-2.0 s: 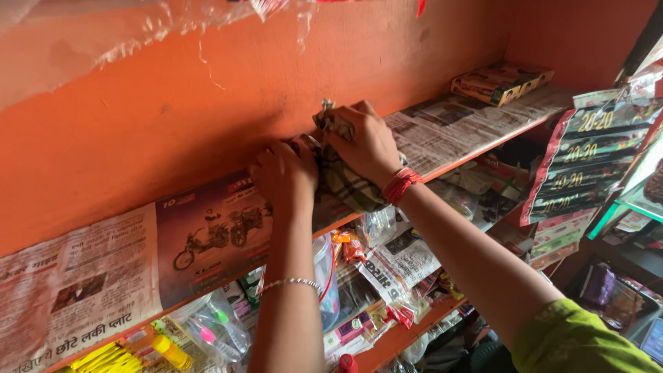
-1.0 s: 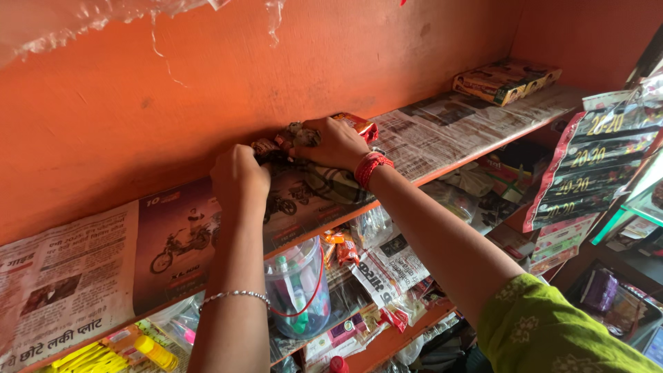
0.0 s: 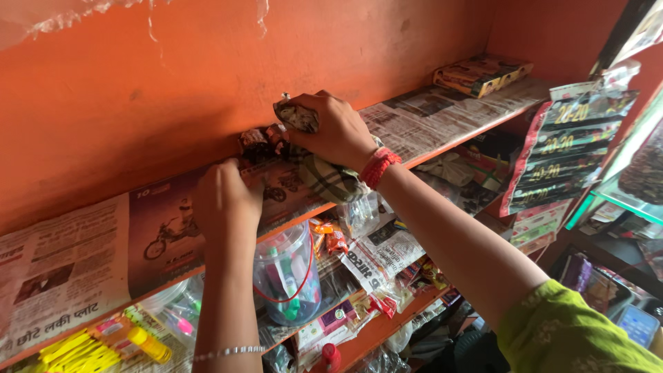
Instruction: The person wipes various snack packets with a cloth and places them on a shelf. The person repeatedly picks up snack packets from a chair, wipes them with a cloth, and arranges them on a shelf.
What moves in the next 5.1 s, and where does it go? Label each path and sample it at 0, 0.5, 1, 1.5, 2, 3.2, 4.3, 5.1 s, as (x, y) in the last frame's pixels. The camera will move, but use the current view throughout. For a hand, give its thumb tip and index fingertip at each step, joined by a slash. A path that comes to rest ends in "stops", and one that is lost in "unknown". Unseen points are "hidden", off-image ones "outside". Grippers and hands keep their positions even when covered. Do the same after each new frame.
checked cloth: (316, 145) (348, 163) (353, 172) (408, 214) (508, 340) outside outside outside
left hand: (263, 173)/(237, 166) (318, 182)/(300, 168) (327, 193)/(316, 183) (385, 226)/(381, 212) (471, 307)/(466, 294) outside outside outside
right hand: (285, 134)/(293, 105) (325, 142)/(329, 108) (334, 154)/(343, 121) (387, 195)/(404, 161) (492, 314)/(512, 288) outside outside outside

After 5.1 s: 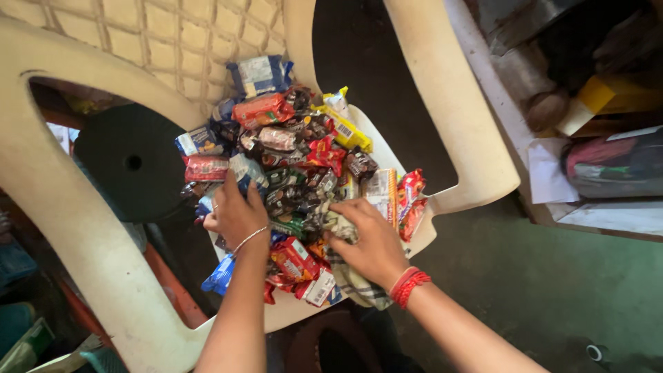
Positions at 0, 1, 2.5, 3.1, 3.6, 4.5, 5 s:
checked cloth: (350, 254) (253, 257) outside outside outside outside hidden
blue and white biscuit packet: (247, 172) hidden (212, 296) (236, 301) (260, 329) (230, 298) (126, 335)
left hand: (254, 185)/(229, 170) (264, 252)/(263, 232) (107, 363)/(198, 303) outside/(178, 298) outside/(227, 328) (162, 362)/(206, 302) outside
right hand: (328, 236)/(332, 208) (258, 287)/(247, 239) outside/(133, 355) outside/(247, 333) outside outside unknown

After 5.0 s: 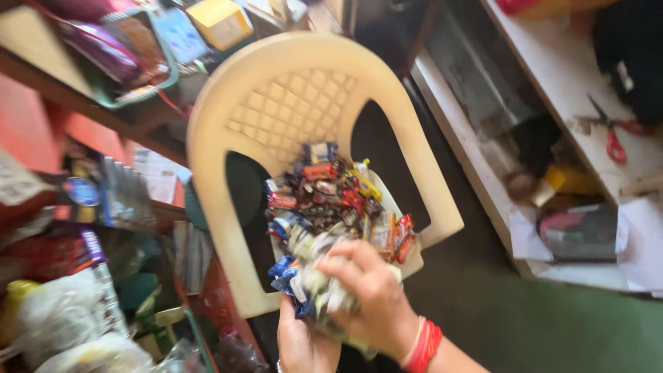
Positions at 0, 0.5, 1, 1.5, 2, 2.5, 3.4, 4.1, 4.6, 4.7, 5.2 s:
checked cloth: (326, 278) hidden hidden hidden hidden hidden hidden hidden hidden hidden outside

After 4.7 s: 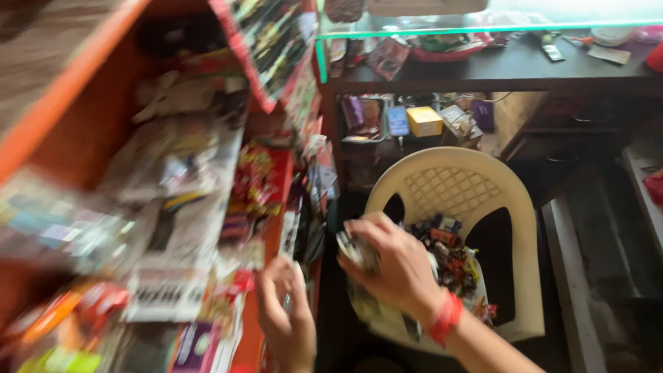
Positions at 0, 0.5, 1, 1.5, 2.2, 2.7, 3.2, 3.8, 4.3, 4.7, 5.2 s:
checked cloth: (368, 280) (445, 247) (454, 247) (462, 264) (459, 264) (460, 258) (451, 257) (458, 258) (454, 252) (456, 242) (445, 214)
dark brown biscuit packet: hidden hidden hidden hidden (431, 244) (430, 243) (434, 250) (441, 261) (438, 253) (436, 246) hidden
left hand: (294, 274)/(287, 265) (409, 241)/(404, 237) (427, 240)/(423, 236) (433, 258)/(424, 246) (435, 249)/(424, 238) (437, 247)/(427, 239) (436, 243)/(443, 239) (430, 242)/(438, 239) (439, 241)/(437, 232) (435, 231)/(432, 225) (425, 208)/(424, 202)
right hand: (343, 261)/(350, 229) (432, 238)/(438, 223) (448, 246)/(450, 231) (456, 261)/(461, 248) (453, 259)/(458, 248) (456, 251)/(464, 241) (447, 258)/(450, 246) (454, 261)/(457, 245) (450, 263)/(451, 246) (455, 240)/(457, 227) (442, 215)/(444, 202)

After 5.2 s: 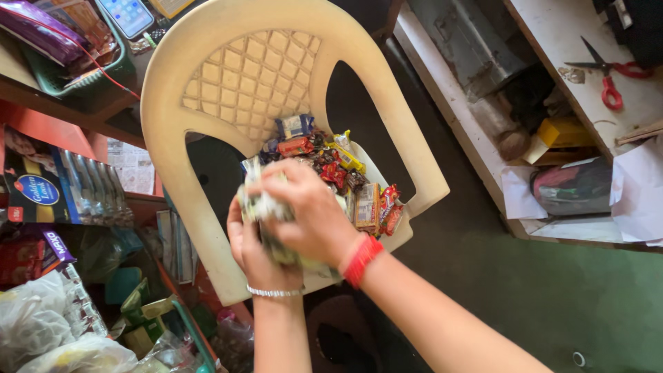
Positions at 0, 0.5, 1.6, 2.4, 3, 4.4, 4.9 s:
checked cloth: (269, 216) (247, 211) (263, 194) (239, 186) hidden hidden hidden
left hand: (249, 212)/(245, 198) (221, 192)/(238, 172) (208, 192)/(245, 174) (202, 201)/(241, 172) outside unknown
right hand: (267, 220)/(252, 192) (255, 229)/(227, 205) (247, 188)/(245, 146) (241, 205)/(218, 165) unknown

